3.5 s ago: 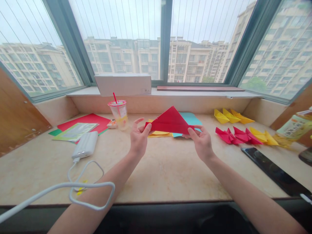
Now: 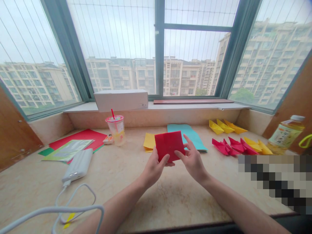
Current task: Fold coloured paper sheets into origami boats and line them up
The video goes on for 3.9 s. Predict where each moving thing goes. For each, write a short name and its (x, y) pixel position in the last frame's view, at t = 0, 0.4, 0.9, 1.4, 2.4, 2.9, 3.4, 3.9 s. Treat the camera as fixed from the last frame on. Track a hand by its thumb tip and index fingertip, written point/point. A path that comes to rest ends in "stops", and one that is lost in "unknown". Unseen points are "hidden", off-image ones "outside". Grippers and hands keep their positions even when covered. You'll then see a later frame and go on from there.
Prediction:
red origami paper boat: (170, 146) (179, 156) (168, 145) (169, 147) (175, 162) (171, 161) (170, 153) (174, 154)
left hand: (170, 154)/(167, 144) (174, 159)/(174, 154) (163, 149)/(155, 138) (162, 152)/(161, 142) (168, 155)/(171, 146) (169, 156)/(171, 146) (172, 161)/(165, 139) (174, 166)/(177, 154)
right hand: (176, 150)/(183, 135) (188, 141)/(184, 149) (176, 159)/(174, 145) (181, 156)/(177, 142) (182, 148)/(182, 138) (176, 153)/(176, 140) (176, 155)/(172, 148) (174, 157)/(173, 154)

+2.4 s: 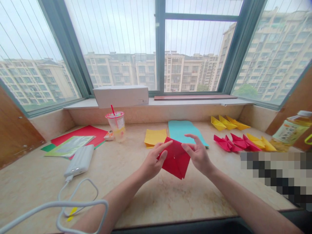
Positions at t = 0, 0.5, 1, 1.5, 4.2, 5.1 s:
red origami paper boat: (175, 159) (172, 157) (171, 149) (175, 150) hidden (165, 146)
left hand: (169, 152)/(172, 142) (169, 153)/(171, 143) (173, 158)/(166, 135) (175, 163)/(178, 150) unknown
right hand: (184, 144)/(183, 135) (177, 149)/(177, 136) (177, 152)/(173, 144) (175, 153)/(174, 150) (181, 157)/(169, 164) (172, 146)/(167, 152)

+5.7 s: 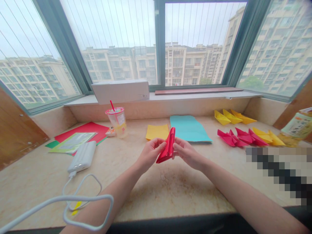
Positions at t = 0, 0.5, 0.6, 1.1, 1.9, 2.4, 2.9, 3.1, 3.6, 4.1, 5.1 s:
red origami paper boat: (168, 147) (167, 147) (168, 145) (168, 142) (168, 148) (168, 155) (164, 150) (171, 149) (172, 157) (172, 156) (177, 143)
left hand: (168, 143)/(167, 145) (167, 142)/(166, 143) (166, 141)/(166, 144) (167, 142)/(165, 143) (170, 146)/(169, 140) (169, 143)/(166, 148) (162, 138)/(163, 138) (170, 146)/(173, 148) (177, 154)/(175, 151) (172, 150)/(169, 150) (166, 147)/(170, 142)
right hand: (173, 145)/(167, 144) (172, 145)/(168, 145) (172, 145)/(168, 143) (171, 147)/(173, 140) (171, 144)/(170, 139) (169, 146)/(168, 145) (168, 155)/(163, 148) (172, 144)/(170, 148) (172, 145)/(170, 147) (174, 141)/(175, 148) (204, 128)/(198, 130)

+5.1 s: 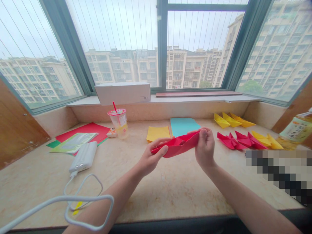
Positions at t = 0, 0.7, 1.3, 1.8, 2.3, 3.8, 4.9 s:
red origami paper boat: (178, 145) (173, 163) (174, 157) (172, 150) (172, 152) (175, 142) (180, 142)
left hand: (167, 148)/(171, 143) (178, 158)/(179, 162) (176, 150)/(179, 151) (176, 150)/(176, 150) (177, 152)/(180, 157) (180, 159)/(176, 166) (179, 162)/(179, 167)
right hand: (204, 130)/(199, 132) (189, 142)/(186, 139) (181, 139)/(180, 133) (178, 140)/(177, 145) (181, 137)/(179, 149) (176, 141)/(178, 157) (182, 137)/(179, 150)

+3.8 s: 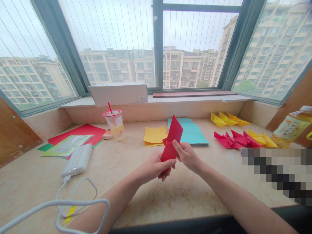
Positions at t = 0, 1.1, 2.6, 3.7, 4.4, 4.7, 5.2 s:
red origami paper boat: (172, 143) (178, 143) (176, 158) (160, 146) (169, 129) (200, 117) (205, 118)
left hand: (177, 160)/(173, 168) (176, 164)/(176, 169) (170, 155)/(167, 146) (156, 146)/(159, 147) (155, 142)/(157, 141) (157, 146)/(159, 148) (158, 146)/(160, 148)
right hand: (173, 142)/(175, 159) (179, 138)/(176, 151) (182, 132)/(178, 134) (176, 139)/(174, 136) (184, 135)/(182, 135) (207, 123)/(207, 126) (206, 126)/(209, 124)

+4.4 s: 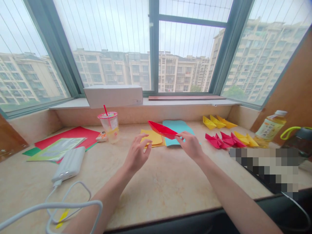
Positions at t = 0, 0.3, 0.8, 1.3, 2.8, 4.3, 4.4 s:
red origami paper boat: (163, 131) (192, 121) (197, 121) (198, 121) (199, 124) stops
turquoise paper sheet: (178, 130) (178, 130) (178, 130) (178, 130) (167, 133) (162, 151) (164, 151)
folded yellow paper: (152, 138) (152, 138) (152, 138) (152, 138) (141, 140) (126, 143) (126, 143)
left hand: (150, 144)/(153, 143) (153, 148)/(154, 149) (153, 148)/(155, 150) (154, 149)/(156, 150) (142, 148)/(144, 147) (149, 140)/(150, 135) (149, 140)/(151, 135)
right hand: (178, 137)/(176, 137) (199, 126)/(199, 128) (199, 129)/(201, 126) (201, 126)/(203, 126) (171, 147)/(163, 146) (177, 141)/(172, 135) (176, 142)/(172, 135)

